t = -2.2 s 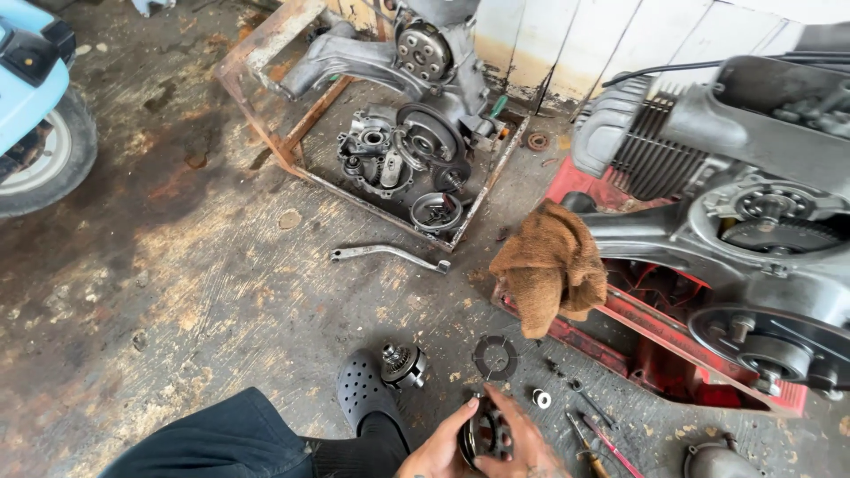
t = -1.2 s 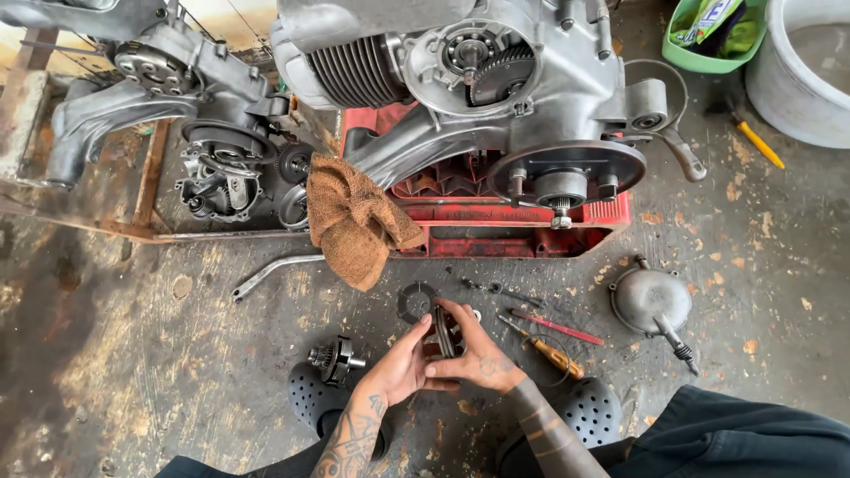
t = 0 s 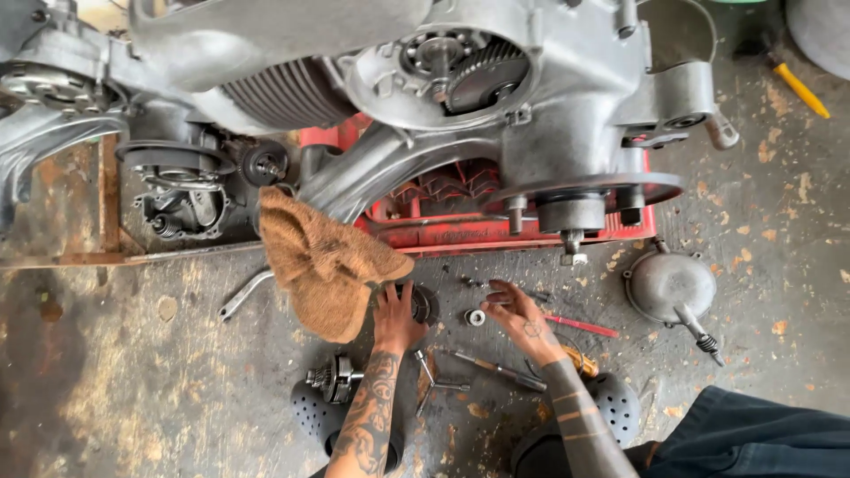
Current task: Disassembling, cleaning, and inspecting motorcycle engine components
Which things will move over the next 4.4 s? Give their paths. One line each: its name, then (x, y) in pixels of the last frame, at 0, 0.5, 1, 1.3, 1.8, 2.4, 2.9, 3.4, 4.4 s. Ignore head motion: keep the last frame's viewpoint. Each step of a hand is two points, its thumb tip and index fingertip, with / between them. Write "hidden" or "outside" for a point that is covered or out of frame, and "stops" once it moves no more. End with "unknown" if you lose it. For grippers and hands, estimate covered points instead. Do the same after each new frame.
metal clutch basket with shaft: (341, 378) (341, 378) (341, 378) (341, 378) (335, 375) (342, 380) (409, 450) (510, 458) (515, 385)
round clutch gear disc: (321, 378) (321, 378) (321, 378) (321, 378) (317, 375) (324, 384) (369, 448) (466, 447) (468, 376)
left hand: (423, 326)/(408, 280) (426, 323)/(407, 282) (315, 342)/(294, 332) (308, 366)/(306, 366) (318, 368)/(316, 366) (314, 382)/(317, 378) outside/(345, 456) outside/(432, 466) (458, 340)/(448, 370)
right hand: (484, 307)/(488, 285) (478, 306)/(480, 284) (482, 313)/(481, 293) (473, 323)/(475, 301) (382, 406)/(381, 374) (368, 383)/(358, 356) (440, 449)/(426, 430) (511, 445)/(489, 400) (548, 412)/(528, 389)

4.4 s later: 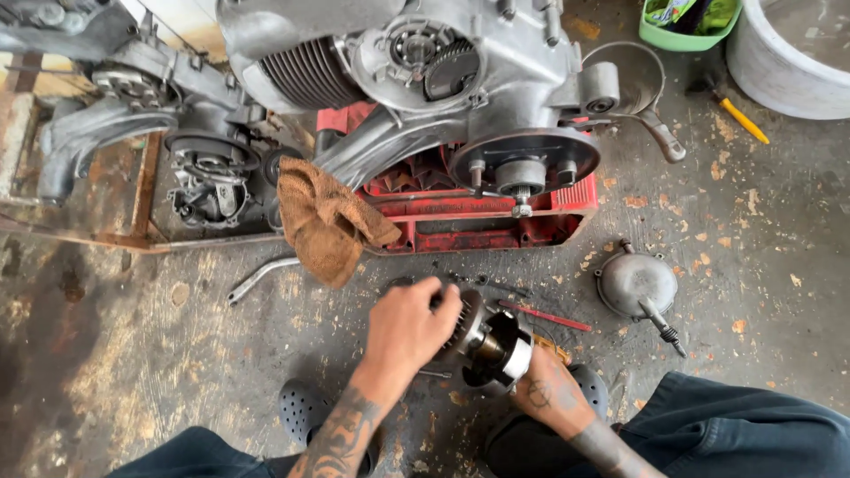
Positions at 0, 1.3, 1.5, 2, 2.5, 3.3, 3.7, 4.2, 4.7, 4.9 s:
metal clutch basket with shaft: (501, 353) (527, 326) (523, 330) (486, 360) (414, 376) (311, 399) (338, 392) (374, 388) (389, 387) (383, 381)
round clutch gear disc: (458, 319) (408, 293) (411, 297) (399, 294) stops
left hand: (452, 291)/(443, 318) (401, 308)/(402, 290) (402, 311)/(403, 289) (418, 392)/(421, 323) (377, 425)/(386, 344) (308, 446)/(303, 357) (352, 442)/(320, 351) (405, 427)/(367, 362) (426, 432)/(386, 365) (415, 434)/(360, 345)
right hand: (529, 380)/(512, 358) (517, 357)/(518, 356) (513, 363)/(513, 351) (489, 385)/(483, 369) (455, 417)/(448, 382) (349, 374)/(337, 345) (395, 392)/(383, 364) (418, 403)/(413, 371) (415, 402)/(418, 378) (424, 382)/(422, 366)

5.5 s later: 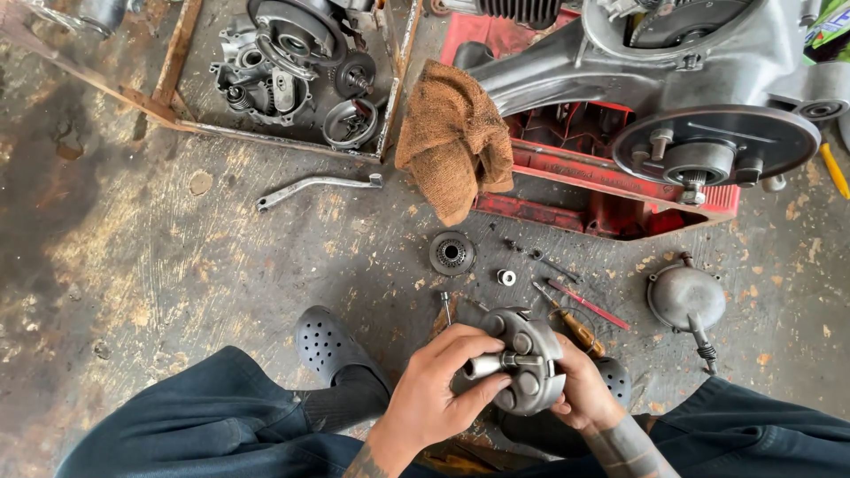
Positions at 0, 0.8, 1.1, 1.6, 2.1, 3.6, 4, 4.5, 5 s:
metal clutch basket with shaft: (521, 362) (490, 372) (482, 362) (480, 353) (500, 366) (505, 309) (479, 304) (414, 283) (403, 284)
left hand: (502, 382)/(501, 349) (475, 359)/(487, 317) (466, 353)/(475, 320) (462, 344)/(465, 316) (482, 356)/(487, 338) (431, 309)/(454, 316) (436, 312)/(442, 299) (371, 327)/(371, 318) (394, 322)/(388, 315)
right hand: (547, 341)/(522, 346) (527, 373)/(509, 403) (510, 379)/(501, 373) (486, 410)/(506, 305) (476, 425)/(501, 309) (525, 297)/(496, 303) (459, 325)/(479, 290) (393, 306)/(424, 258) (389, 306)/(409, 252)

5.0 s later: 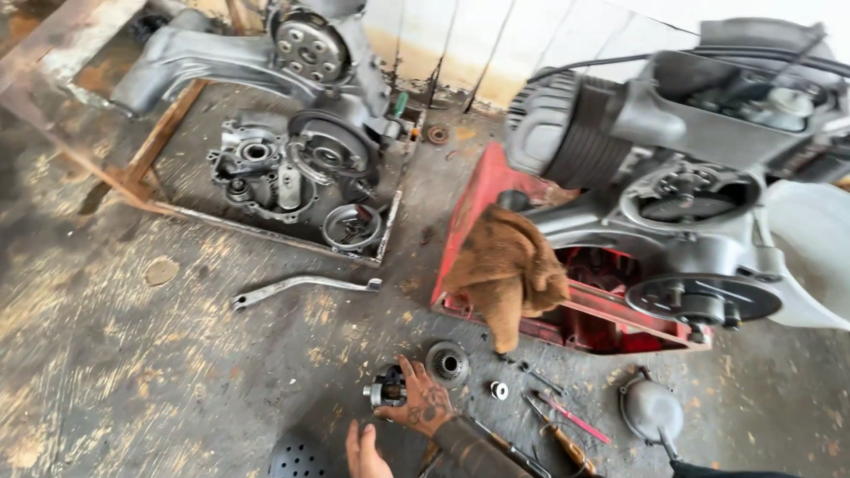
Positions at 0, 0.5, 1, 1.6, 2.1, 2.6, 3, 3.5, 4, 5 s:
metal clutch basket with shaft: (390, 389) (377, 403) (365, 388) (367, 375) (380, 336) stops
round clutch gear disc: (448, 364) (448, 364) (448, 364) (448, 364) (448, 364) (448, 364) (448, 364) (439, 358) (442, 361) (464, 383)
left hand: (369, 432)/(358, 424) (368, 437)/(345, 431) (352, 405)/(336, 397) (350, 384)/(343, 373) (369, 334)/(355, 327) (373, 335)/(366, 324) (419, 343)/(419, 316) (429, 369)/(439, 345) (431, 372)/(440, 349) (456, 361)/(473, 366)
right hand: (380, 415)/(403, 355) (567, 446)/(575, 423) (570, 456)/(570, 423) (554, 450)/(552, 415) (552, 448)/(550, 414) (539, 442)/(538, 412) (545, 441)/(544, 409) (544, 442)/(543, 408) (541, 442)/(540, 411) (579, 415)/(578, 402)

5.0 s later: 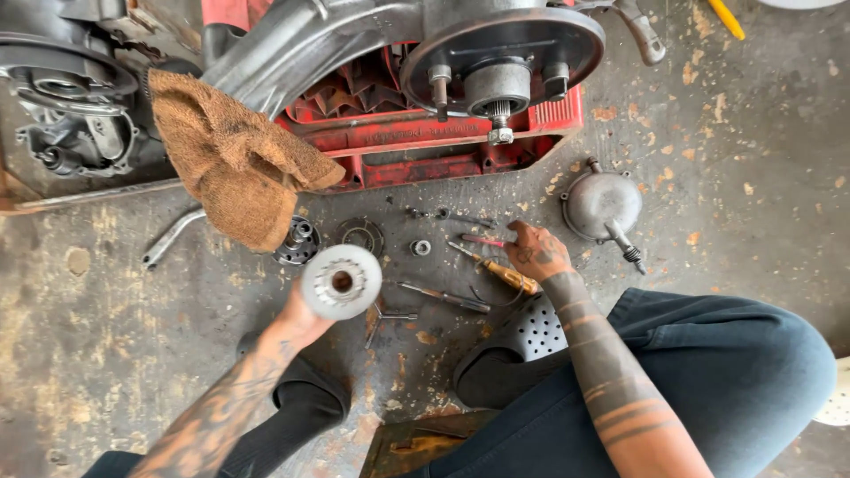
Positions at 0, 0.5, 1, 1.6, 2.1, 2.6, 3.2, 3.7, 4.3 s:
round clutch gear disc: (341, 281) (169, 387) (141, 401) (202, 352) (256, 317) (234, 320) (227, 340) (255, 340) (275, 340)
red toothbrush: (494, 242) (488, 243) (466, 229) (360, 306) (367, 344) (327, 369) (309, 364) (287, 431) (307, 376)
left hand: (320, 265)/(347, 259) (152, 376)/(193, 359) (109, 395)/(159, 373) (160, 363)/(173, 352) (209, 356)/(225, 267) (211, 375)/(188, 284) (189, 373)/(214, 317) (215, 355)/(242, 322) (232, 347)/(270, 316)
right hand: (509, 246)/(511, 230) (517, 249)/(518, 238) (496, 247)/(496, 243) (407, 309)/(408, 307) (409, 345)/(404, 349) (377, 372)/(372, 356) (357, 371)/(350, 358) (339, 411)/(337, 398) (353, 374)/(356, 365)

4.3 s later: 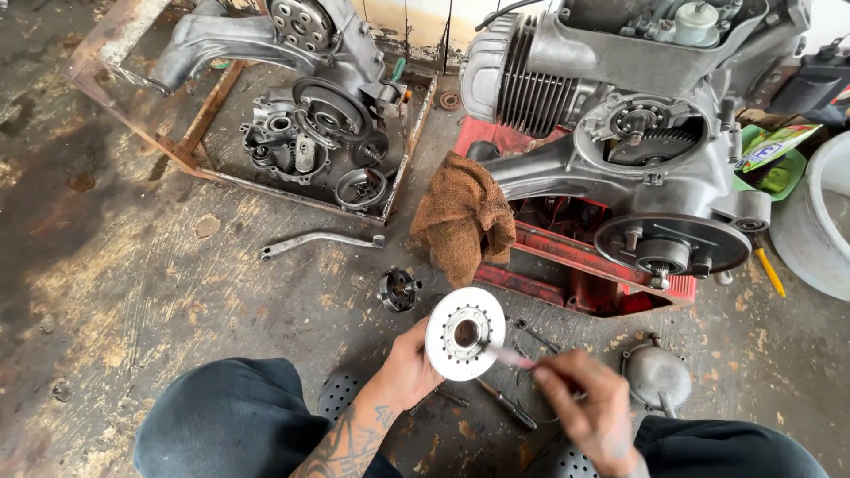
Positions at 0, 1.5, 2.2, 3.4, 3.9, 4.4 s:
round clutch gear disc: (466, 333) (466, 324) (468, 326) (484, 356) (485, 366) (481, 360)
red toothbrush: (517, 358) (498, 374) (508, 350) (522, 332) (518, 343) (519, 345)
left hand: (437, 322)/(468, 316) (440, 330)/(462, 296) (440, 346)/(459, 299) (458, 347)/(486, 326) (455, 359)/(484, 335) (452, 355)/(480, 328)
right hand: (535, 377)/(537, 372) (527, 386)/(524, 385) (527, 379)/(524, 374) (534, 361)/(536, 358) stops

